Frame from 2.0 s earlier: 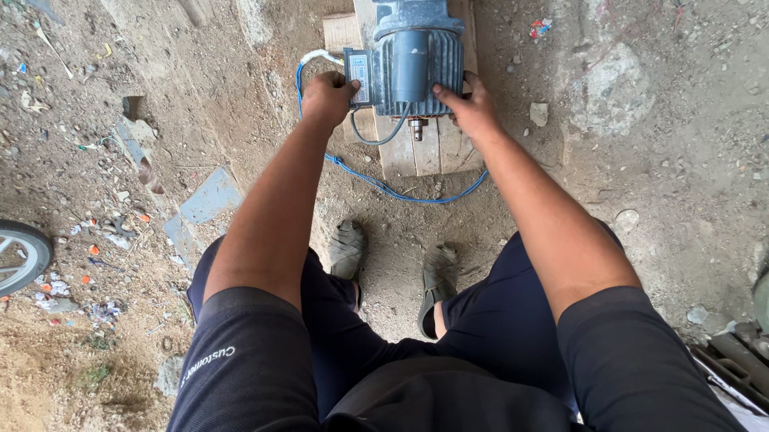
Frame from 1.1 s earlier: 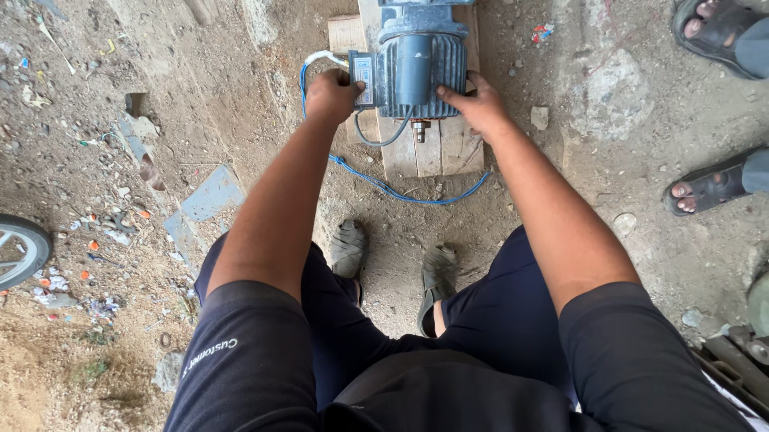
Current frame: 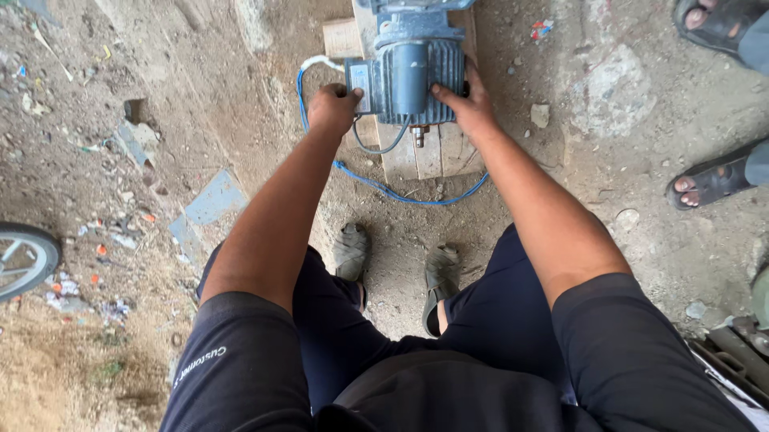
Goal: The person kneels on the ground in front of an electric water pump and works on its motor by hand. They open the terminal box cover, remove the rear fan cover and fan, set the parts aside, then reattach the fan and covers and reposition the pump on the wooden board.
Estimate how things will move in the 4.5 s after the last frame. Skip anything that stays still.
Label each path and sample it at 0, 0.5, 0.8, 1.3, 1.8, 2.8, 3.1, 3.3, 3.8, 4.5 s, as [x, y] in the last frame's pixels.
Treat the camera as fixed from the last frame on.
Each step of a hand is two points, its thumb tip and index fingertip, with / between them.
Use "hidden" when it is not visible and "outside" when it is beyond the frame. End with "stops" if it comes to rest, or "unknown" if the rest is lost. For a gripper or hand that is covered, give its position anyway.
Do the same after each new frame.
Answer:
left hand: [366, 83]/[354, 90] [378, 68]/[337, 40] [419, 139]/[380, 49] [416, 127]/[387, 35] [417, 137]/[396, 45] [418, 124]/[390, 41] [417, 125]/[392, 39] [417, 123]/[394, 36] [418, 124]/[394, 37] [373, 74]/[357, 82]
right hand: [423, 77]/[460, 35] [427, 68]/[469, 35] [413, 111]/[452, 43] [418, 124]/[436, 53] [418, 130]/[436, 50] [410, 121]/[423, 44] [409, 121]/[423, 44] [411, 119]/[424, 41] [410, 124]/[424, 41] [453, 56]/[447, 61]

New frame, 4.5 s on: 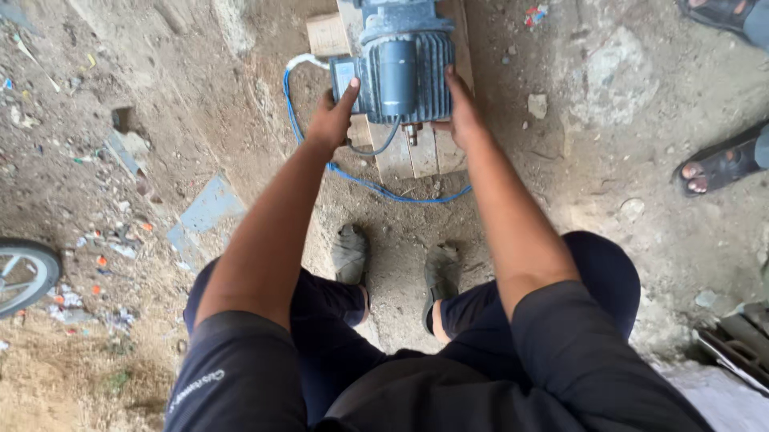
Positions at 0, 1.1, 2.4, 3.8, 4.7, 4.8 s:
left hand: [361, 73]/[345, 81] [348, 52]/[332, 71] [356, 74]/[321, 68] [351, 78]/[341, 83] [368, 84]/[349, 79] [363, 82]/[341, 72]
right hand: [444, 52]/[439, 57] [442, 38]/[422, 43] [413, 58]/[448, 39] [414, 50]/[439, 8] [447, 56]/[472, 16] [441, 49]/[470, 12]

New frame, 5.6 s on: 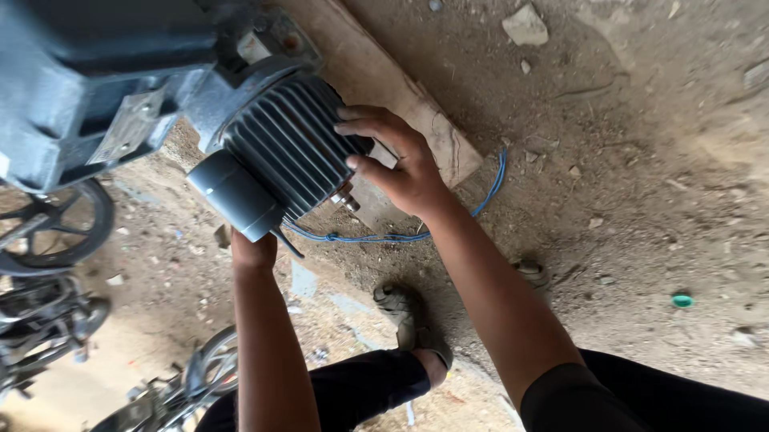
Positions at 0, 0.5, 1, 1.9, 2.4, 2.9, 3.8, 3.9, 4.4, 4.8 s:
left hand: [255, 189]/[261, 170] [252, 196]/[258, 180] [245, 176]/[252, 154] [220, 169]/[273, 162] [224, 170]/[274, 160] [190, 179]/[257, 166] outside/[355, 338] outside unknown
right hand: [348, 162]/[340, 130] [325, 148]/[302, 120] [305, 141]/[289, 104] [219, 153]/[259, 98] [235, 150]/[265, 103] [176, 174]/[223, 113] unknown

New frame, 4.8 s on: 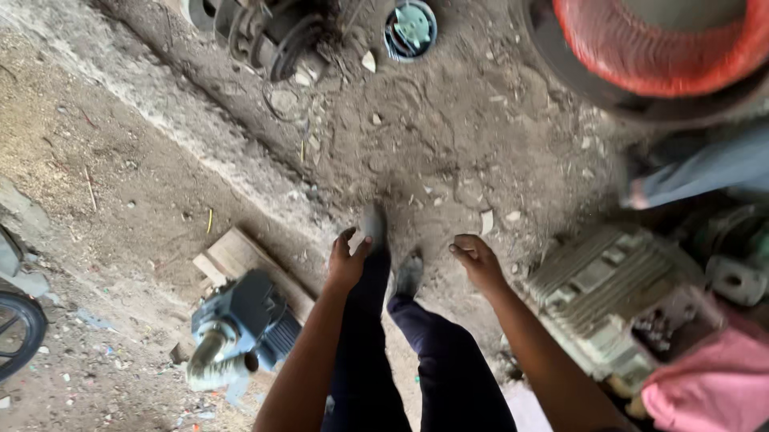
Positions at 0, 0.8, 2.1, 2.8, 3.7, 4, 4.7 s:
round blue-grey fan cover: [410, 31] [415, 48] [419, 200] [429, 317] [393, 422] [373, 407] [361, 400]
pale green plastic fan: [412, 25] [412, 25] [422, 192] [429, 321] outside [372, 417] [364, 411]
bunch of long steel bolts: [392, 46] [392, 46] [410, 229] [426, 365] outside outside [348, 430]
left hand: [375, 229]/[354, 217] [458, 196]/[446, 190] [392, 232]/[376, 227] [395, 318]/[397, 302] [376, 419]/[373, 402] [327, 420]/[326, 413] [265, 404]/[259, 385]
right hand: [442, 235]/[446, 224] [410, 19]/[425, 23] [441, 201]/[445, 190] [450, 326]/[452, 308] [408, 427]/[415, 416] [388, 424]/[395, 416] [376, 411]/[385, 402]

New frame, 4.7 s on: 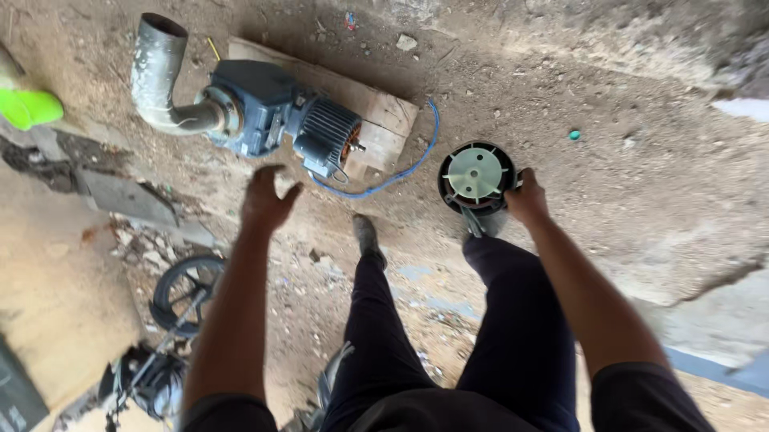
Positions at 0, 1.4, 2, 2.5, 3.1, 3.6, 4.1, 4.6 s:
round blue-grey fan cover: [477, 179] [439, 170] stops
pale green plastic fan: [475, 173] [444, 164] [477, 170] stops
square terminal box cover with white label: hidden [438, 172] [448, 166] [449, 164] [454, 159] [497, 178] [488, 181] [488, 181]
bunch of long steel bolts: [471, 221] [427, 191] stops
left hand: [306, 179]/[286, 156] [262, 104]/[257, 88] [261, 104]/[258, 89] [254, 102]/[253, 89] [251, 105]/[252, 92] stops
right hand: [506, 185]/[518, 170] [441, 179]/[444, 172] [441, 188]/[449, 179] [444, 177]/[443, 174] [462, 177]/[462, 174] [487, 190]/[492, 189] [439, 192]/[440, 185] [441, 196]/[440, 197]

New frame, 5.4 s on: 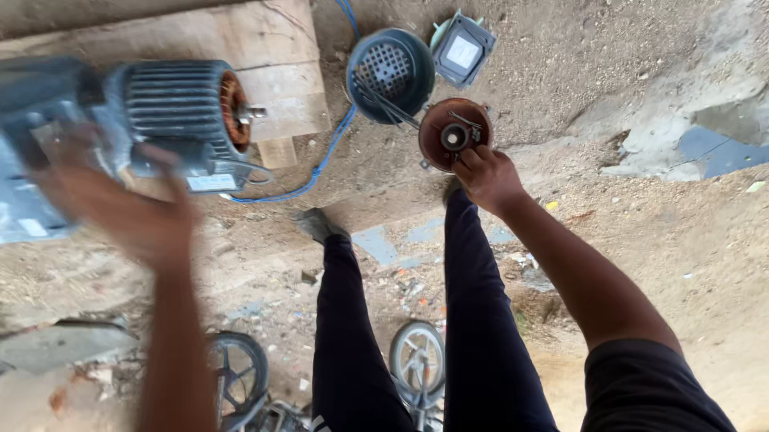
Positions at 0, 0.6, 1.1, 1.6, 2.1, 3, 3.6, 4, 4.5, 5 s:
round motor end shield with red-brown inside: [454, 134] [484, 120] [474, 108] [475, 120] [480, 81] [495, 52] [494, 41] [496, 32] [515, 43] [489, 125]
small thin metal wrench: [466, 121] [466, 121] [458, 96] [468, 49] [468, 49] [468, 49] [468, 49] [468, 49] [468, 49] hidden
small screws and nuts: [475, 134] [488, 118] [473, 131] [477, 120] [469, 90] [466, 70] stops
left hand: [181, 176]/[144, 154] [457, 155]/[450, 129] [458, 140]/[443, 116] [450, 145]/[444, 127] [439, 114]/[439, 106] [444, 96]/[435, 98] [452, 94]/[432, 92] [467, 96]/[431, 88] [432, 137]/[462, 130] [453, 168]/[455, 153]
right hand: [464, 172]/[466, 172] [485, 153]/[490, 142] [471, 106]/[477, 97] [490, 62]/[497, 68] [479, 152]/[484, 106] [499, 106]/[498, 81] [514, 84]/[511, 79] [519, 74]/[499, 64] [547, 110]/[528, 94] [509, 184]/[509, 179]

